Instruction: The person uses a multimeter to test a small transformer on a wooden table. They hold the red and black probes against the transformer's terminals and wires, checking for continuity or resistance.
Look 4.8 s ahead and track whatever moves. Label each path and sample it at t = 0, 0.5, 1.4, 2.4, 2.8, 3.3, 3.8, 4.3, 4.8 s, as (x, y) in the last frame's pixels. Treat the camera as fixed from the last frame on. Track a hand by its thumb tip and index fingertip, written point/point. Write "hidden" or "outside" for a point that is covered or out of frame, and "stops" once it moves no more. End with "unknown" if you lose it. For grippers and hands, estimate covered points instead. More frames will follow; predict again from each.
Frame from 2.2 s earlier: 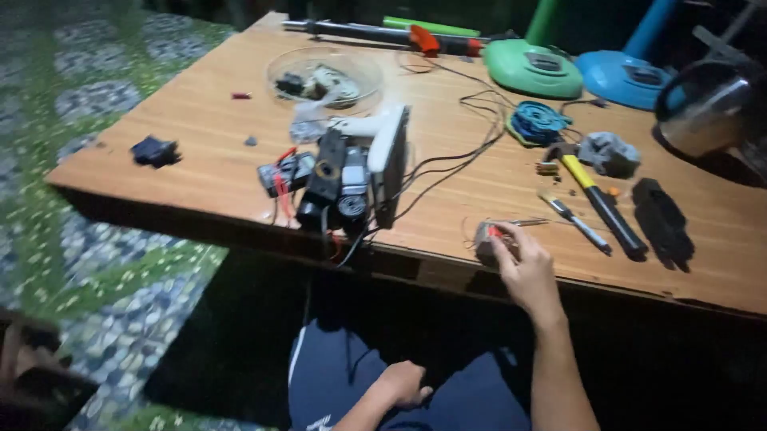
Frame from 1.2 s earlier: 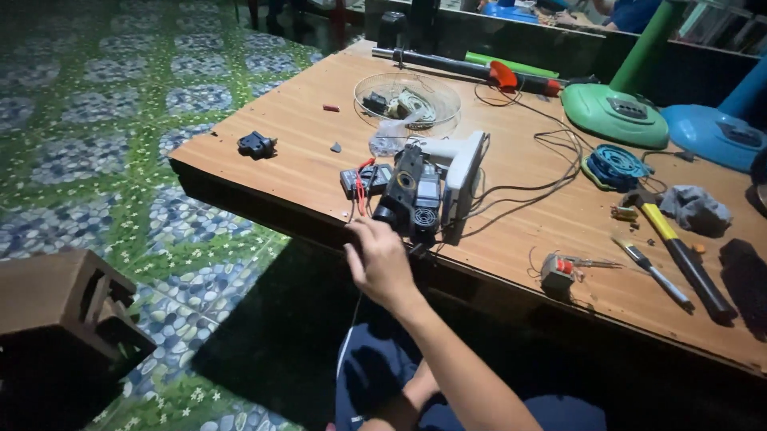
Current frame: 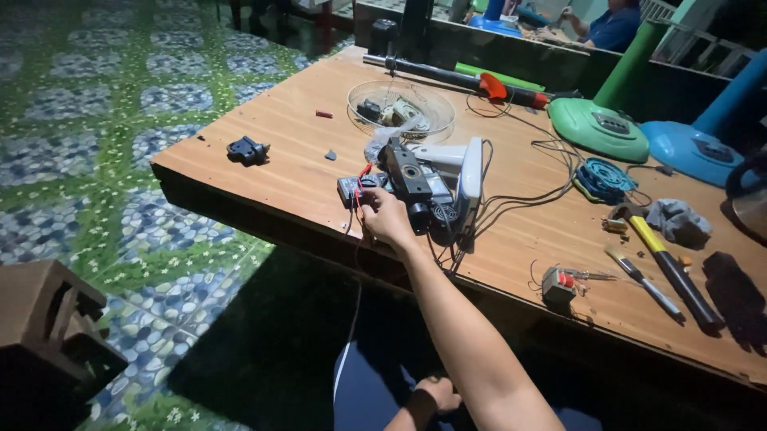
red multimeter probe: hidden (401, 296) (461, 310) (504, 294) (522, 288) (536, 293) (538, 290) (542, 274) (551, 264)
black multimeter probe: hidden hidden (503, 317) (612, 323) (607, 313) (608, 314) (612, 322) (610, 298) (592, 260)
black digital multimeter: (360, 188) (365, 189) (378, 189) stops
left hand: (464, 396)/(448, 388) (446, 345)/(440, 353) (488, 345)/(479, 310) (460, 274)/(479, 298) (493, 278)/(502, 291) (504, 279)/(513, 296) (507, 276)/(515, 293) (519, 260)/(521, 277) (530, 250)/(531, 272)
right hand: (366, 206)/(363, 192) (417, 240)/(416, 228) (508, 362)/(509, 358) (608, 352)/(620, 356) (615, 337)/(617, 324) (613, 337)/(620, 335) (616, 341)/(623, 332) (626, 308)/(624, 303) (617, 272)/(615, 269)

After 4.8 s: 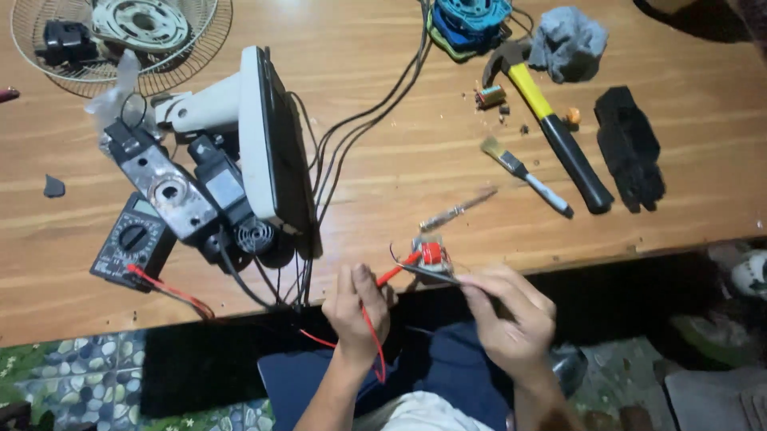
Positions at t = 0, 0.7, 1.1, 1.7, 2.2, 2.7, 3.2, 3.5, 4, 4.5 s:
red multimeter probe: (397, 269) (393, 281) (390, 292) (359, 309) (349, 317) (360, 323) (357, 332) (360, 319) (376, 284) (386, 271)
black multimeter probe: (434, 274) (477, 285) (466, 283) (450, 286) (444, 287) (438, 288) (436, 290) (430, 293) (522, 261) (477, 266)
left hand: (362, 270)/(378, 288) (353, 281)/(366, 304) (348, 287)/(367, 311) (309, 304)/(340, 330) (299, 315)/(331, 340) (308, 320)/(339, 346) (305, 328)/(334, 352) (309, 313)/(333, 341) (327, 285)/(350, 309) (345, 271)/(363, 291)
right hand: (465, 286)/(462, 280) (511, 291)/(502, 290) (487, 285)/(475, 285) (423, 295)/(428, 247) (452, 243)/(451, 228) (429, 275)/(441, 225) (437, 250)/(450, 259) (436, 278)/(440, 237) (527, 255)/(512, 238) (502, 282)/(491, 271)

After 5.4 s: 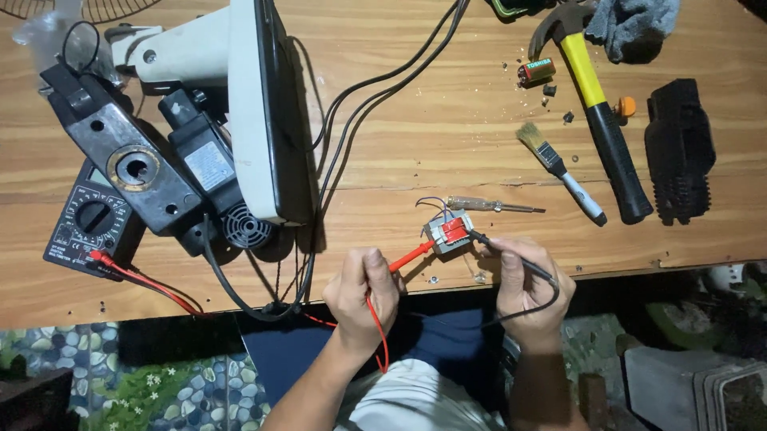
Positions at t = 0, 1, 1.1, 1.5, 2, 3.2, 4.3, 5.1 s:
red multimeter probe: (411, 256) (419, 236) (422, 236) (419, 238) (417, 238) (418, 240) (423, 249) (418, 244)
black multimeter probe: (491, 244) (502, 252) (496, 247) (496, 245) (499, 245) (504, 253) (518, 245) (504, 238)
left hand: (368, 252)/(388, 278) (376, 233)/(395, 259) (382, 231)/(400, 259) (376, 235)/(396, 257) (371, 234)/(391, 260) (376, 230)/(395, 257) (379, 241)/(403, 262) (371, 236)/(396, 259)
right hand: (506, 247)/(490, 244) (518, 258)/(498, 254) (517, 257)/(497, 252) (540, 258)/(506, 241) (533, 249)/(534, 255) (560, 268)/(514, 262) (572, 256)/(529, 254) (553, 241)/(514, 246)

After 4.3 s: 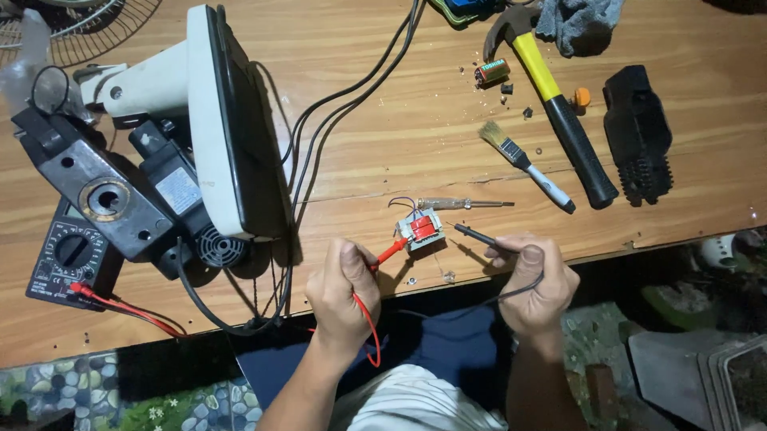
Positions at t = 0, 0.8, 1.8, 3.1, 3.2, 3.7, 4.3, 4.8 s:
red multimeter probe: (391, 251) (387, 247) (401, 246) (400, 248) (396, 245) (394, 236) (393, 236) (391, 220)
black multimeter probe: (482, 238) (469, 233) (460, 239) (469, 245) (462, 247) (464, 244) (465, 247) (463, 252)
left hand: (346, 247)/(374, 266) (340, 244)/(368, 263) (368, 247)/(385, 265) (374, 243)/(384, 267) (370, 244)/(382, 265) (362, 230)/(376, 254) (362, 226)/(375, 251) (354, 199)/(370, 228)
right hand: (531, 244)/(494, 246) (513, 231)/(480, 240) (497, 242)/(474, 249) (492, 244)/(483, 246) (486, 246)/(477, 247) (485, 246)/(477, 244) (489, 252)/(478, 250) (481, 256)/(469, 255)

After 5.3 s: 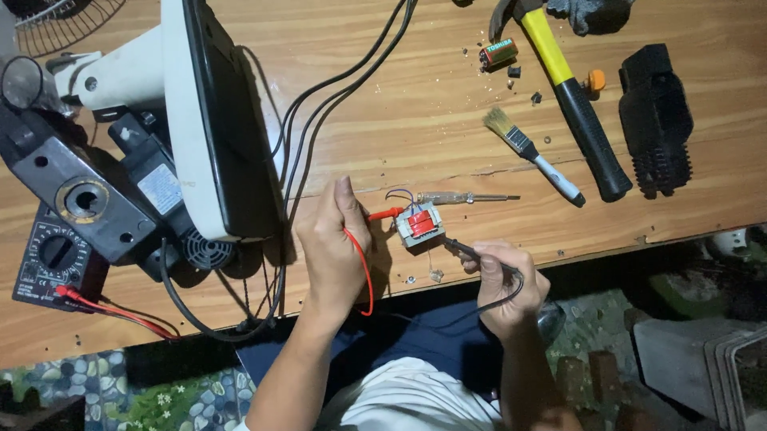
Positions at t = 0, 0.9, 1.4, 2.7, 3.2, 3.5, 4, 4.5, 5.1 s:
small transformer with red coil: (419, 225) (419, 225) (419, 225) (419, 225) (419, 225) (419, 225) (417, 248) stops
red multimeter probe: (383, 215) (393, 227) (387, 229) (386, 227) (375, 229) (349, 246) (328, 259) (347, 273) (363, 272)
black multimeter probe: (465, 250) (462, 248) (462, 246) (461, 247) (461, 252) (531, 254) (409, 283) (416, 288) (463, 275)
left hand: (343, 184)/(360, 220) (352, 209)/(368, 237) (346, 207)/(365, 237) (345, 206)/(361, 234) (326, 210)/(350, 240) (288, 230)/(323, 261) (264, 250)/(301, 272) (284, 258)/(321, 282) (313, 258)/(338, 286)
right hand: (484, 253)/(474, 250) (481, 253)/(471, 250) (482, 252)/(471, 250) (484, 254)/(472, 251) (487, 269)/(477, 262) (525, 236)/(503, 238) (426, 281)/(432, 243) (397, 277)/(435, 265) (445, 269)/(449, 229)

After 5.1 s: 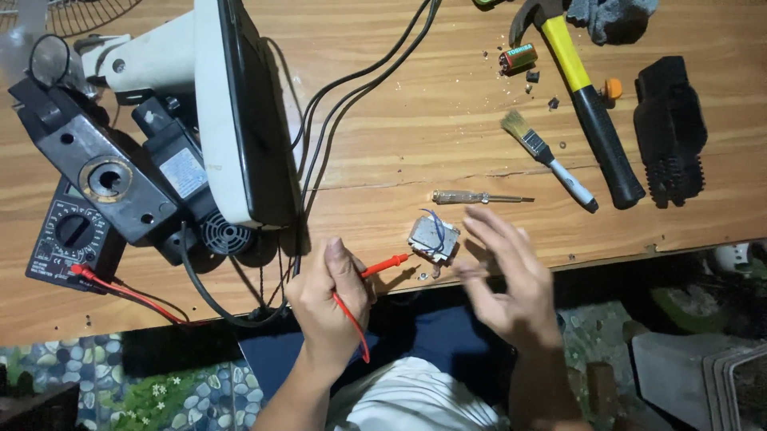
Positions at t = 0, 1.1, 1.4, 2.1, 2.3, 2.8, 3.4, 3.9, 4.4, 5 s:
red multimeter probe: (383, 265) (393, 263) (396, 262) (395, 261) (395, 262) (395, 262) (393, 266) (391, 277) (375, 283) (375, 285)
black multimeter probe: (479, 273) (454, 276) (458, 271) (453, 273) (452, 275) (452, 275) (452, 277) (473, 283) (482, 289) (449, 287)
left hand: (335, 248)/(357, 277) (350, 249)/(360, 278) (350, 250)/(366, 274) (351, 251)/(365, 273) (350, 249)/(362, 275) (353, 252)/(364, 276) (358, 255)/(369, 277) (344, 269)/(368, 287) (319, 283)/(350, 294) (317, 283)/(349, 298)
right hand: (461, 266)/(468, 226) (491, 313)/(472, 298) (491, 308)/(472, 294) (492, 302)/(473, 296) (491, 302)/(473, 298) (490, 302)/(470, 297) (489, 306)/(476, 292) (521, 317)/(492, 311) (480, 259)/(475, 235) (429, 262)/(456, 246)

